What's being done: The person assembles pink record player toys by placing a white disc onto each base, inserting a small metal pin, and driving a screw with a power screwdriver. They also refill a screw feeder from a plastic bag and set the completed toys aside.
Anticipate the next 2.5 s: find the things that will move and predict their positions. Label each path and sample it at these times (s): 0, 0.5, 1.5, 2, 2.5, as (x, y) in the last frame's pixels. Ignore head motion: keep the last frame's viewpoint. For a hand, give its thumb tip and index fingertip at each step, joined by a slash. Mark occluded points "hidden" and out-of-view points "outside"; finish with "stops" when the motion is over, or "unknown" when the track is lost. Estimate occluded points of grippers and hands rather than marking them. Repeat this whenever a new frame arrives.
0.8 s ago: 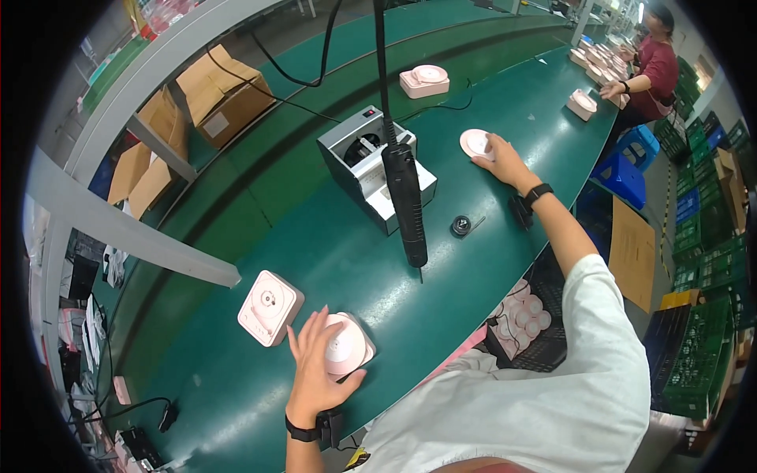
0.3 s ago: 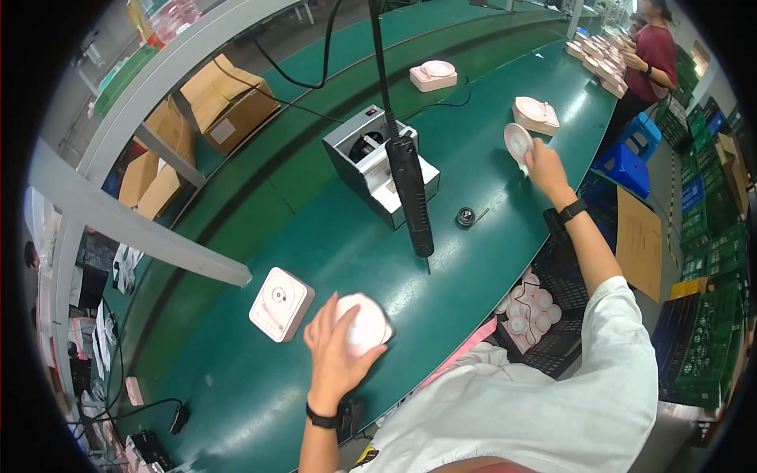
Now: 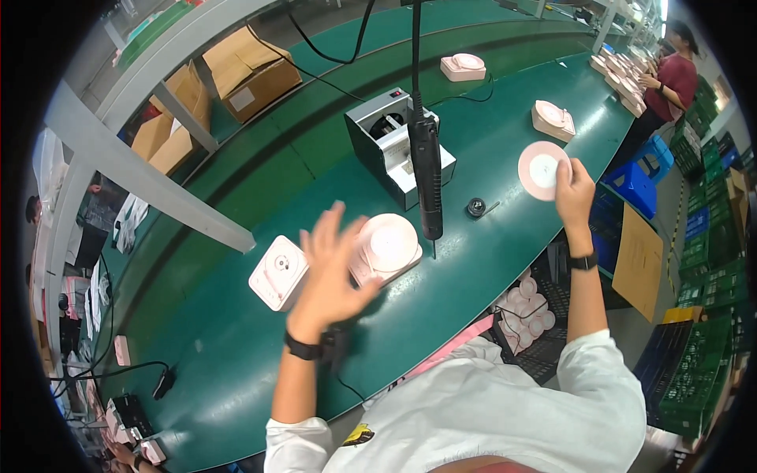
pink record player toy with disc: (386, 250) (370, 267) stops
pink record player base: (279, 273) (298, 307) (309, 335) (306, 250) (334, 238)
pink and white disc: (544, 170) (358, 317) (256, 347) (273, 267) (291, 249)
black power screwdriver: (427, 175) (427, 175) (427, 175) (482, 114) (436, 116)
left hand: (372, 282)/(361, 225) (281, 353)/(253, 323) (265, 365)/(236, 337) (283, 288)/(250, 256) (298, 274)/(271, 235)
right hand: (562, 161)/(560, 166) (374, 318)/(374, 305) (277, 288)/(287, 283) (315, 200)/(320, 197) (304, 179)/(312, 179)

